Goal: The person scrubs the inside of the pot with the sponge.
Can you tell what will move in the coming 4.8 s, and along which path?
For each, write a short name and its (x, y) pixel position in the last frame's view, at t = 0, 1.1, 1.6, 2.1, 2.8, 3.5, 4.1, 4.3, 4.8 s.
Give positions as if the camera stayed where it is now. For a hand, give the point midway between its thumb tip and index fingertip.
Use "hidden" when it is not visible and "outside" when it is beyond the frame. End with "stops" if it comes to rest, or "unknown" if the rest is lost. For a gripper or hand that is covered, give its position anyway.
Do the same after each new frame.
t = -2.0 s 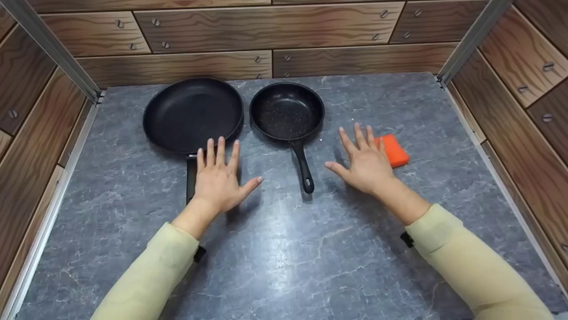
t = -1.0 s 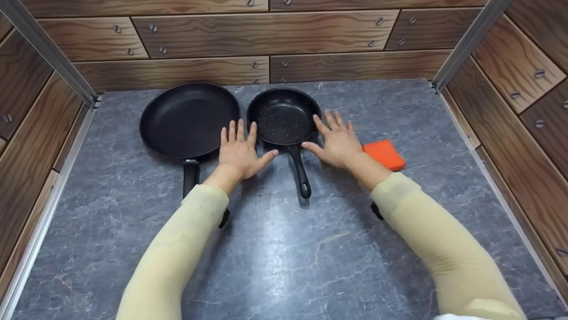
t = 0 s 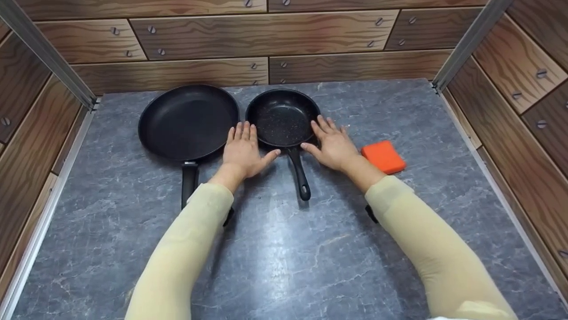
small black speckled frying pan: (283, 122) (283, 132) (284, 139) (285, 145) (286, 154) (287, 162) stops
left hand: (275, 143) (274, 154) unknown

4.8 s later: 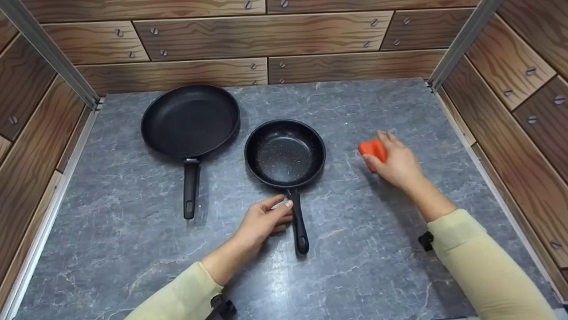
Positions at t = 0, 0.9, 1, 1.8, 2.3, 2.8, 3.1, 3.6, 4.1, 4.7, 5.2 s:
orange sponge: (375, 152) (376, 152) (377, 153) (360, 139) (332, 142) (320, 150) (317, 155) (312, 160) (307, 166) (299, 170) (294, 172)
right hand: (377, 148) (378, 159) (378, 159) (365, 146) (338, 152) (327, 160) (324, 165) (319, 169) (313, 174) (306, 179) (302, 180)

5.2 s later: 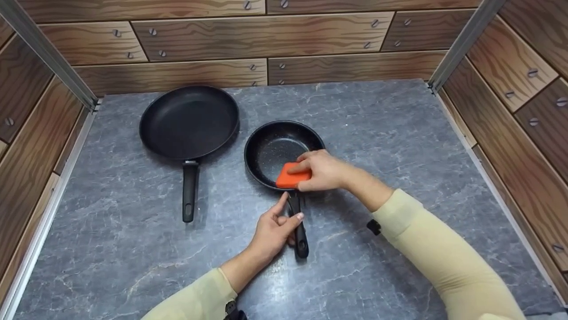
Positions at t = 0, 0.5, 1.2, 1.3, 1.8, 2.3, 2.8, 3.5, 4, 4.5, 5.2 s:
orange sponge: (294, 175) (286, 176) (275, 174) (272, 172) (264, 167) (260, 160) (259, 155) (259, 156) (262, 146) (264, 145) (270, 141)
right hand: (302, 183) (294, 184) (281, 180) (280, 180) (271, 174) (266, 167) (266, 163) (265, 165) (270, 160) (274, 161) (278, 156)

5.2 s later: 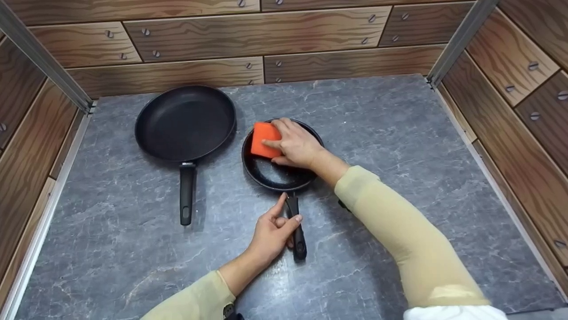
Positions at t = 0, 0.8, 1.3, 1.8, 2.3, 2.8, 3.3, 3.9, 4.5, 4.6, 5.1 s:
orange sponge: (267, 140) (275, 137) (284, 134) (292, 133) (298, 134) (302, 136) (306, 139) (308, 144) (312, 150) (312, 152) (312, 158)
right hand: (276, 156) (283, 152) (291, 149) (300, 149) (307, 150) (311, 152) (317, 154) (320, 158) (320, 164) (320, 165) (320, 170)

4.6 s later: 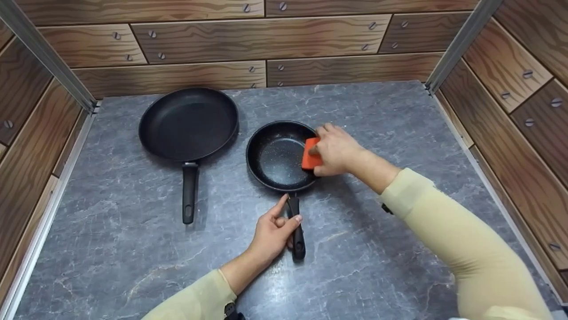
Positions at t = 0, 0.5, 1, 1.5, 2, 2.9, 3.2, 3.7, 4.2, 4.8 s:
orange sponge: (312, 154) (313, 160) (310, 165) (305, 171) (298, 174) (288, 176) (283, 176) (278, 174) (275, 173) (272, 169)
right hand: (320, 167) (320, 172) (318, 176) (313, 180) (306, 183) (296, 185) (291, 184) (286, 183) (283, 181) (280, 177)

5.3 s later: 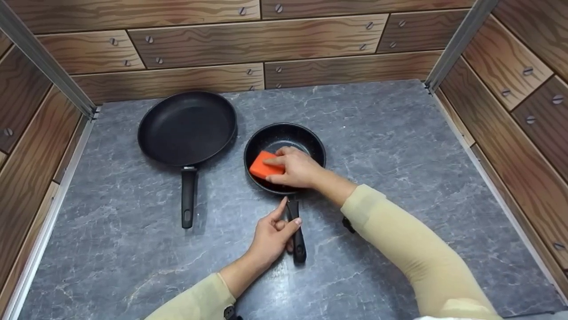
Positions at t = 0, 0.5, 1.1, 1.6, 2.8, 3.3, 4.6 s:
orange sponge: (266, 165) (265, 159) (271, 152) (279, 150) (289, 157) (290, 163) (284, 171)
right hand: (274, 173) (273, 168) (278, 163) (286, 162) (296, 169) (298, 175) (293, 182)

